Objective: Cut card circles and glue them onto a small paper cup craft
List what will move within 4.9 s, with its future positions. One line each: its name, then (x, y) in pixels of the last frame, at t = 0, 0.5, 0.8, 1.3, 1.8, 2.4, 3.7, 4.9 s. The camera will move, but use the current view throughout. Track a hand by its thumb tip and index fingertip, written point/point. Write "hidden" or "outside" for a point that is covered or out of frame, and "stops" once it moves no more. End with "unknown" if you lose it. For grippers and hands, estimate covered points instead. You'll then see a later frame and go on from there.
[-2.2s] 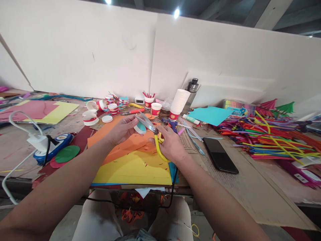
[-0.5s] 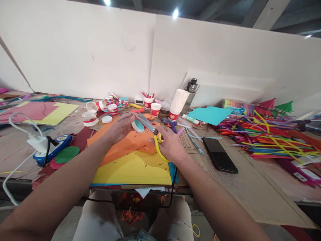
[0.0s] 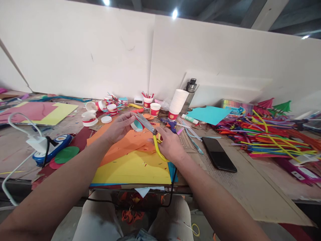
small cut-down paper cup with teal card circle: (137, 124) (137, 124) (136, 123) (140, 122) (141, 124) (146, 128) (151, 130) (140, 120)
yellow-handled scissors: (154, 133) (154, 133) (154, 133) (155, 134) (151, 140) (153, 145) stops
left hand: (136, 116)/(138, 119) (136, 116)/(138, 119) (135, 115)/(137, 119) (135, 117)/(138, 116) (138, 116)/(142, 118) (142, 120)/(147, 121) (147, 129)/(154, 121) (135, 114)/(144, 113)
right hand: (148, 139)/(154, 132) (149, 138)/(155, 132) (149, 138)/(154, 134) (151, 138)/(155, 138) (155, 145)/(154, 139) (152, 130)/(150, 121) (152, 131)/(153, 129) (155, 129)/(155, 128)

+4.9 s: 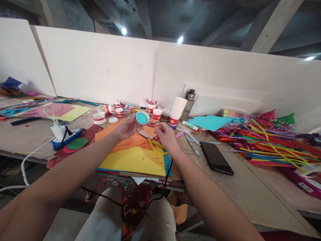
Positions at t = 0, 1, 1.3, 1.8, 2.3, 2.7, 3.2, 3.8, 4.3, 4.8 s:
small cut-down paper cup with teal card circle: (142, 118) (150, 130) (150, 131) (150, 133) (152, 130) (151, 129) (151, 129) (152, 126) (150, 125) (149, 126)
left hand: (138, 112)/(146, 113) (146, 133)/(153, 124) (147, 137)/(153, 125) (147, 138)/(154, 126) (146, 129)/(154, 123) (145, 127)/(154, 124) (146, 127)/(154, 127) (146, 121)/(153, 124) (147, 121)/(151, 122) (146, 120)/(149, 126)
right hand: (155, 127)/(155, 127) (158, 126)/(154, 125) (158, 128)/(154, 129) (157, 129)/(153, 131) (158, 124)/(158, 125) (158, 124)/(158, 126) (158, 123)/(159, 128) (158, 121)/(158, 126) (155, 123)/(156, 123) (155, 124)/(157, 124)

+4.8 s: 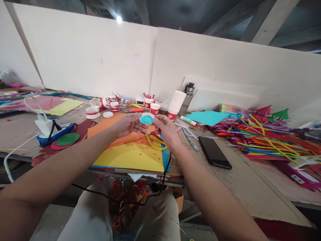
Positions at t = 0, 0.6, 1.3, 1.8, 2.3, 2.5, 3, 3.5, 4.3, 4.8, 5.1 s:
small cut-down paper cup with teal card circle: (146, 120) (146, 120) (146, 121) (145, 122) (147, 121) (149, 124) (133, 102) (120, 95) (133, 104) (136, 105) (137, 106)
yellow-handled scissors: (149, 135) (149, 135) (149, 135) (149, 135) (149, 135) (149, 135) (147, 133) (145, 131) (147, 124) (149, 116) (148, 118)
left hand: (143, 114)/(147, 120) (143, 112)/(144, 121) (146, 120)/(148, 119) (147, 122)/(148, 121) (146, 121)/(150, 116) (147, 128)/(153, 114) (129, 101)/(134, 102) (116, 92)/(121, 93) (130, 109)/(133, 99) (135, 111)/(135, 98) (136, 113)/(136, 99)
right hand: (152, 117)/(154, 118) (150, 121)/(152, 119) (150, 123)/(151, 118) (150, 124)/(151, 119) (152, 121)/(154, 121) (151, 124)/(153, 123) (150, 131)/(151, 129) (150, 138)/(152, 131) unknown

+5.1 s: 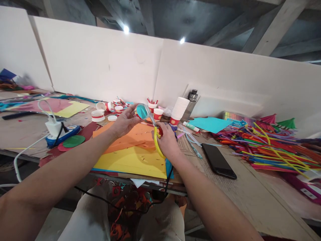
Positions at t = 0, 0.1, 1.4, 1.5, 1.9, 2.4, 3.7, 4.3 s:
left hand: (141, 118)/(141, 105) (141, 118)/(141, 105) (136, 117)/(136, 105) (136, 117)/(136, 105) (137, 118)/(137, 105) (136, 117)/(137, 104) (135, 117)/(140, 110) (133, 112)/(138, 110)

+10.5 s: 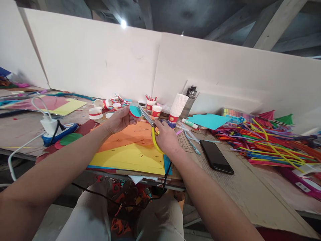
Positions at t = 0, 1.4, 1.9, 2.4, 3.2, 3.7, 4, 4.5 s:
left hand: (130, 105)/(137, 109) (128, 101)/(137, 108) (131, 102)/(138, 109) (129, 101)/(138, 108) (130, 103)/(139, 108) (126, 100)/(138, 107) (125, 98)/(137, 108) (127, 100)/(137, 112)

